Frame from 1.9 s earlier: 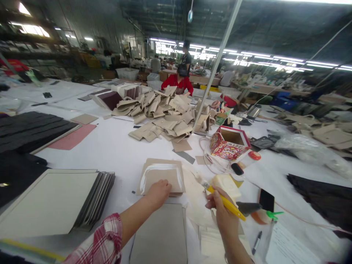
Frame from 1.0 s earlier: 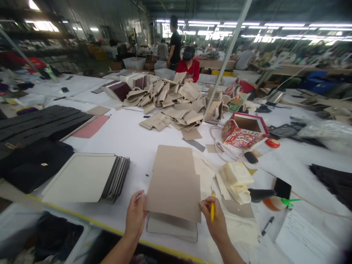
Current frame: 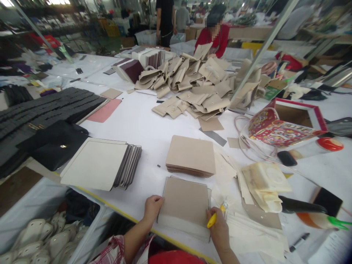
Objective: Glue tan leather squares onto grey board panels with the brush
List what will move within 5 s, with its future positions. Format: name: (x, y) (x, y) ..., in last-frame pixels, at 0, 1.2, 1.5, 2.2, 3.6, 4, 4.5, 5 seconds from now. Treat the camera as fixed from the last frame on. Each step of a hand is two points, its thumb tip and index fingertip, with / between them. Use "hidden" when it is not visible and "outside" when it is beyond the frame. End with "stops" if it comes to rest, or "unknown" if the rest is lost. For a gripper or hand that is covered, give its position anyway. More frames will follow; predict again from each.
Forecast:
yellow glue brush: (214, 218) (213, 215) (210, 214) (242, 242) (249, 258) (244, 263) outside (221, 229)
thin white fabric strip: hidden hidden hidden hidden hidden hidden (245, 248) (204, 221)
left hand: (162, 198)/(163, 201) (164, 199)/(164, 202) (162, 199)/(162, 201) (173, 209)/(175, 202) (184, 230)/(189, 223) (184, 229)/(189, 222) (209, 246)/(212, 220) (200, 229)/(198, 228)
right hand: (208, 211)/(211, 211) (210, 213)/(210, 212) (209, 212)/(209, 211) (233, 238)/(235, 234) (243, 253)/(240, 243) outside/(240, 252) outside/(252, 258) (215, 220)/(217, 216)

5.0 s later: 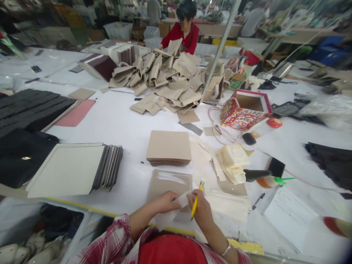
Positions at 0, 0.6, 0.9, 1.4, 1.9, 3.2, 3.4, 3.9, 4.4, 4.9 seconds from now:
yellow glue brush: (196, 202) (190, 180) (190, 180) (190, 182) (195, 182) (185, 199) (193, 198) (191, 187) (157, 139) (196, 128)
grey board panel: (67, 169) (67, 169) (67, 169) (67, 169) (67, 169) (155, 204) (168, 198) (165, 203) stops
thin white fabric strip: (183, 200) (170, 176) (170, 176) (171, 176) (171, 176) hidden hidden hidden hidden hidden
left hand: (180, 207)/(179, 208) (157, 174)/(154, 179) (157, 174)/(154, 178) (158, 174)/(154, 179) (149, 175)/(145, 174) (177, 225)/(181, 216) (169, 224)/(174, 212) (168, 221)/(172, 209) (179, 171)/(179, 157) (177, 159)/(178, 154)
right hand: (191, 197)/(193, 194) (186, 177)/(188, 176) (186, 178)/(188, 176) (188, 179)/(188, 176) (191, 179)/(193, 176) (181, 195)/(181, 193) (190, 194)/(189, 191) (192, 186)/(187, 181) (154, 136)/(155, 140) (194, 125)/(193, 130)

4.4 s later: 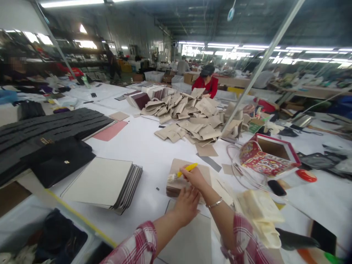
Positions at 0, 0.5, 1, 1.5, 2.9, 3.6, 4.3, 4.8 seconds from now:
yellow glue brush: (184, 171) (220, 167) (254, 227) (233, 228) (213, 254) (213, 252) (218, 246) (192, 213)
tan leather square: (190, 175) (190, 175) (190, 179) (191, 185) (184, 232) (185, 232) (184, 232) (184, 236)
left hand: (201, 211)/(201, 193) (199, 196)/(199, 190) (198, 197)/(196, 192) (189, 206)/(186, 200) (163, 224)/(163, 227) (163, 224)/(163, 227) (161, 225)/(162, 222) (184, 252)/(187, 237)
right hand: (182, 168)/(182, 171) (218, 163)/(216, 168) (250, 219)/(244, 215) (223, 218)/(226, 218) (210, 250)/(208, 250) (212, 253)/(208, 249) (212, 246)/(216, 244) (192, 210)/(189, 211)

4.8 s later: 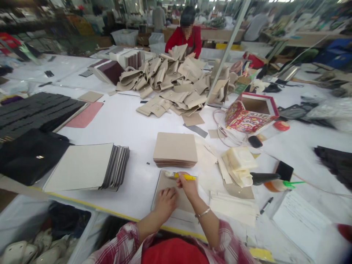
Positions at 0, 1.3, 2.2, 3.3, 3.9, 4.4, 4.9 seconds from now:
yellow glue brush: (180, 176) (220, 179) (204, 186) (197, 180) (187, 186) (191, 190) (192, 205)
grey board panel: (80, 166) (80, 166) (80, 166) (80, 166) (80, 166) (85, 168) (160, 201)
left hand: (177, 205)/(178, 195) (180, 204)/(183, 190) (169, 180)/(167, 185) (164, 174)/(161, 180) (178, 192)/(178, 179) (99, 184)/(94, 177) (173, 226)/(179, 221)
right hand: (179, 174)/(177, 175) (219, 179)/(217, 176) (197, 185)/(201, 182) (194, 178)/(196, 176) (187, 185)/(187, 179) (183, 190)/(187, 180) (186, 203)/(187, 201)

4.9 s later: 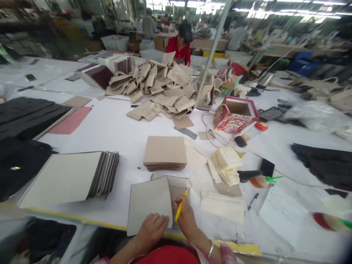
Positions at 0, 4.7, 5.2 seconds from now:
grey board panel: (150, 205) (169, 187) (169, 187)
left hand: (162, 228)/(169, 223) (147, 100)/(156, 113) (160, 105)/(162, 113)

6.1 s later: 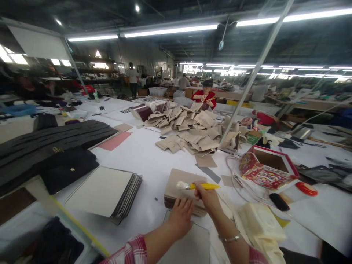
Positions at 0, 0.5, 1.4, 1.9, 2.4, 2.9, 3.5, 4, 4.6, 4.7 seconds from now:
yellow glue brush: (199, 186) (188, 168) (249, 224) (257, 229) (268, 234) (260, 195) (230, 232) outside (211, 261) (209, 259)
tan leather square: (186, 185) (186, 185) (187, 189) (187, 190) (185, 192) (184, 187) (188, 191) (190, 253) (182, 251) (181, 249)
left hand: (196, 223)/(196, 203) (195, 221)/(195, 202) (194, 205)/(195, 198) (192, 206)/(193, 205) (191, 209)/(193, 206) (186, 207)/(188, 207) (183, 202)/(180, 194) (161, 237)/(163, 238) (158, 239)/(155, 248) (158, 238)/(155, 248)
right hand: (197, 184)/(196, 186) (184, 166)/(184, 168) (242, 216)/(236, 215) unknown

